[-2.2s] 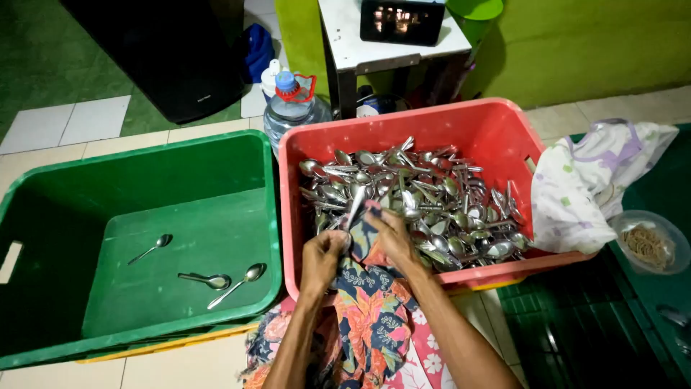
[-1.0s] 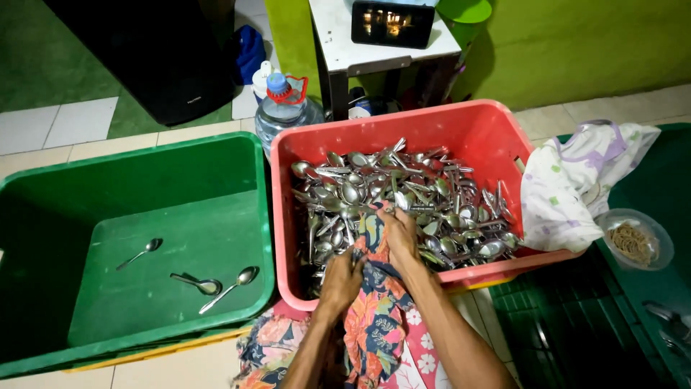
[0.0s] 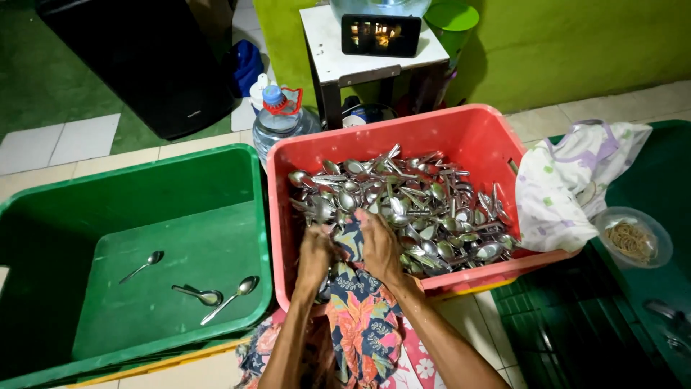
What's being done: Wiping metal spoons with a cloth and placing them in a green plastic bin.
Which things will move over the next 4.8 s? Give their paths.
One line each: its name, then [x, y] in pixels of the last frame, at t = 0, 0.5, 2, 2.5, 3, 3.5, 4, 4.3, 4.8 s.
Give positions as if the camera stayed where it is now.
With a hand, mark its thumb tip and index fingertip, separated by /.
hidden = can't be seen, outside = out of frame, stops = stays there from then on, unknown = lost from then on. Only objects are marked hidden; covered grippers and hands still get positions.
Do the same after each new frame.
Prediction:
navy floral cloth: [361, 306] [361, 318] [363, 319] [363, 309] [361, 312] [361, 323] [360, 305] [363, 324] [361, 315]
slim metal spoon: [337, 243] [346, 242] [345, 242] [341, 239] [340, 235] [323, 246] [304, 258] [348, 254] [337, 258]
left hand: [326, 236]/[337, 235] [340, 250]/[351, 262] [338, 249]/[346, 252] [344, 249]/[350, 260] [334, 225]/[345, 223] [316, 208]/[332, 214] [280, 212]/[300, 219] [331, 219]/[350, 230] [320, 220]/[340, 228]
right hand: [364, 217]/[355, 210] [349, 227]/[349, 224] [351, 222]/[352, 224] [342, 239]/[347, 237] [339, 241]/[347, 252] [335, 251]/[328, 243] [357, 222]/[360, 212] [343, 259]/[343, 258] [346, 241]/[347, 264]

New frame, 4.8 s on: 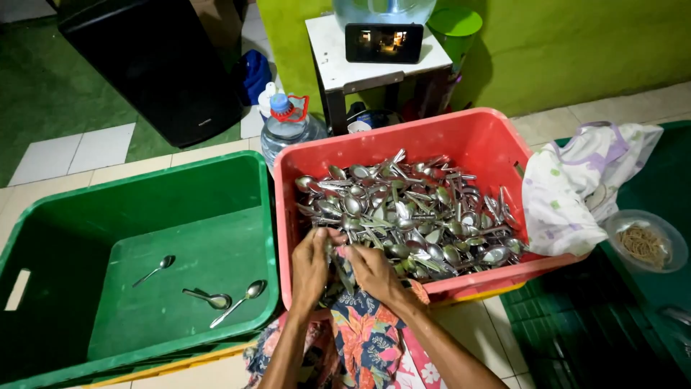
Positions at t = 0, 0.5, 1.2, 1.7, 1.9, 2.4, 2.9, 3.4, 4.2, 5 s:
navy floral cloth: [365, 324] [363, 323] [361, 319] [363, 322] [363, 308] [363, 322] [366, 320] [365, 315] [368, 310] [374, 321]
slim metal spoon: [339, 267] [193, 277] stops
short metal soup spoon: hidden hidden hidden hidden [337, 246] [338, 241] [341, 236] [345, 237] [342, 239] [353, 233]
left hand: [321, 230]/[341, 237] [220, 222]/[191, 212] [312, 236]/[313, 240] [322, 240]/[321, 236] [332, 239]/[334, 235] [340, 246]/[340, 245] [348, 255]/[347, 258] [349, 256]/[348, 260] [338, 242]/[311, 215] [359, 250]/[341, 232]
right hand: [348, 249]/[350, 272] [344, 254]/[353, 269] [344, 253]/[354, 270] [343, 251]/[351, 267] [373, 225]/[368, 229] [347, 241]/[337, 232] [361, 225]/[350, 222] [375, 219]/[371, 210] [370, 223]/[370, 239] [371, 224]/[372, 231]

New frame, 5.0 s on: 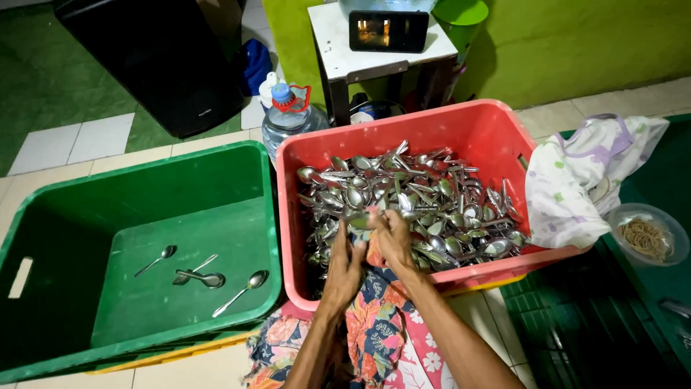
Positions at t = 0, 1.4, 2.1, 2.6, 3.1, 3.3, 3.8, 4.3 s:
short metal soup spoon: [357, 223] [336, 224] [354, 243] [337, 243] [339, 231] [341, 246] [345, 236] [344, 234]
left hand: [364, 240]/[345, 222] [325, 230]/[336, 217] [352, 261]/[356, 247] [325, 249]/[342, 253] [330, 245]/[340, 248] [348, 256]/[340, 243] [352, 255]/[342, 241] [350, 257]/[345, 248]
right hand: [374, 214]/[375, 222] [359, 243]/[352, 243] [363, 224]/[359, 224] [389, 216]/[387, 209] [375, 222]/[372, 214] [345, 240]/[341, 236] [372, 218]/[361, 215] [388, 212]/[384, 211]

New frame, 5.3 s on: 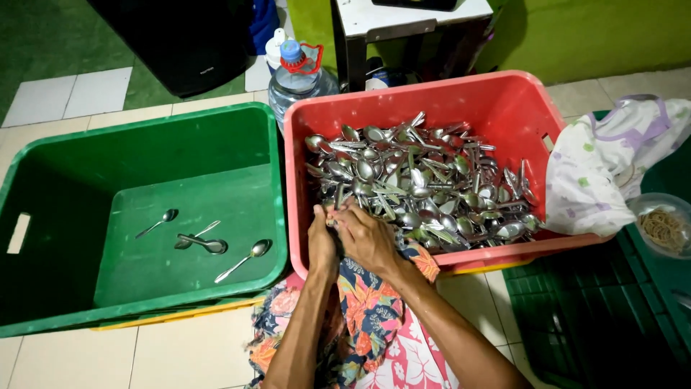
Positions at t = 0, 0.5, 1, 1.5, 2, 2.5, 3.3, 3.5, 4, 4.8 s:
navy floral cloth: [370, 303] [371, 298] [367, 305] [370, 308] [368, 277] [368, 281] [372, 279] [370, 290] [370, 282] [371, 279]
short metal soup spoon: [336, 206] [326, 226] [337, 217] [356, 218] [279, 208] [191, 197] stops
metal spoon: hidden hidden hidden hidden hidden hidden [355, 209] [355, 227] [350, 210] [357, 203]
left hand: [318, 208]/[339, 210] [304, 196]/[322, 207] [319, 192]/[331, 199] [363, 236]/[364, 249] [222, 201]/[181, 183] [347, 212]/[339, 211] [349, 202]/[355, 214] [352, 216]/[357, 230] [337, 218]/[352, 231] [346, 223]/[352, 233]
right hand: [339, 221]/[338, 218] [365, 224]/[352, 222] [347, 229]/[352, 234] [371, 213]/[370, 209] [399, 206]/[399, 205] [396, 228]/[396, 209] [400, 213]/[403, 194] [364, 209]/[362, 204] [392, 194]/[393, 187] [395, 188]/[393, 191]

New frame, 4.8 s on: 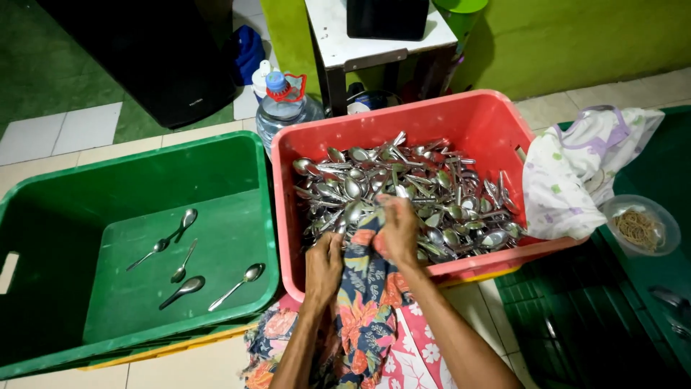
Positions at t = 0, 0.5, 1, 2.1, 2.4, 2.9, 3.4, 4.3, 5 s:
navy floral cloth: [366, 294] [373, 293] [376, 282] [360, 308] [359, 308] [363, 295] [367, 317] [365, 311] [367, 317]
metal spoon: [348, 219] [350, 245] [344, 252] [333, 227] [321, 222] [335, 204] [337, 237] [338, 241] [354, 232]
left hand: [337, 240]/[345, 249] [358, 243]/[351, 239] [354, 244]/[344, 236] [332, 212]/[346, 214] [309, 204]/[323, 206] [309, 200]/[315, 205] [333, 232]/[342, 237] [329, 241]/[326, 245] [342, 216]/[343, 227]
right hand: [383, 203]/[381, 206] [378, 209]/[374, 210] [384, 204]/[382, 198] [339, 230]/[333, 222] [339, 254]/[329, 237] [361, 218]/[369, 225] [347, 230]/[339, 216] [347, 243]/[350, 238] [356, 238]/[356, 232]

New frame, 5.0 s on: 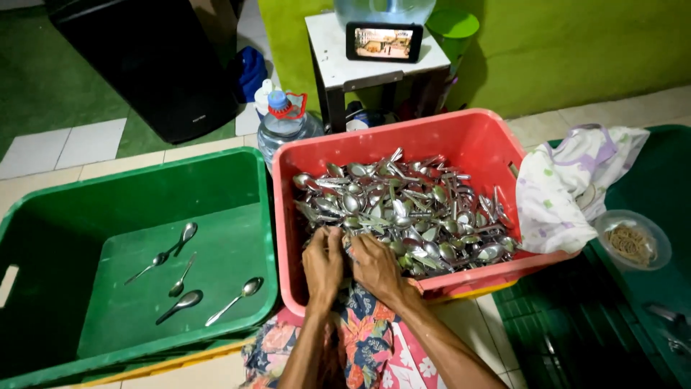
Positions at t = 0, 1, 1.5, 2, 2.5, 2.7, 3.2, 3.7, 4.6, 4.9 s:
navy floral cloth: [365, 330] [362, 313] [357, 320] [361, 306] [357, 306] [359, 308] [362, 310] [356, 312] [361, 314] [362, 320]
metal spoon: [345, 244] [279, 246] [115, 287] stops
metal spoon: hidden hidden hidden hidden hidden [341, 217] [350, 243] [346, 227] [347, 241] [338, 246]
left hand: [337, 229]/[339, 241] [281, 267]/[291, 273] [301, 233]/[303, 222] [320, 217]/[322, 213] [323, 243]/[316, 228] [340, 245]/[339, 247] [345, 259]/[352, 266] [330, 250]/[343, 261] [339, 260]/[346, 259] [335, 261]/[342, 262]
right hand: [353, 251]/[352, 245] [378, 227]/[381, 223] [370, 248]/[376, 249] [366, 249]/[374, 248] [366, 249]/[373, 232] [384, 243]/[381, 221] [369, 221]/[357, 213] [354, 233]/[345, 227] [359, 227]/[361, 224] [348, 236]/[351, 231]

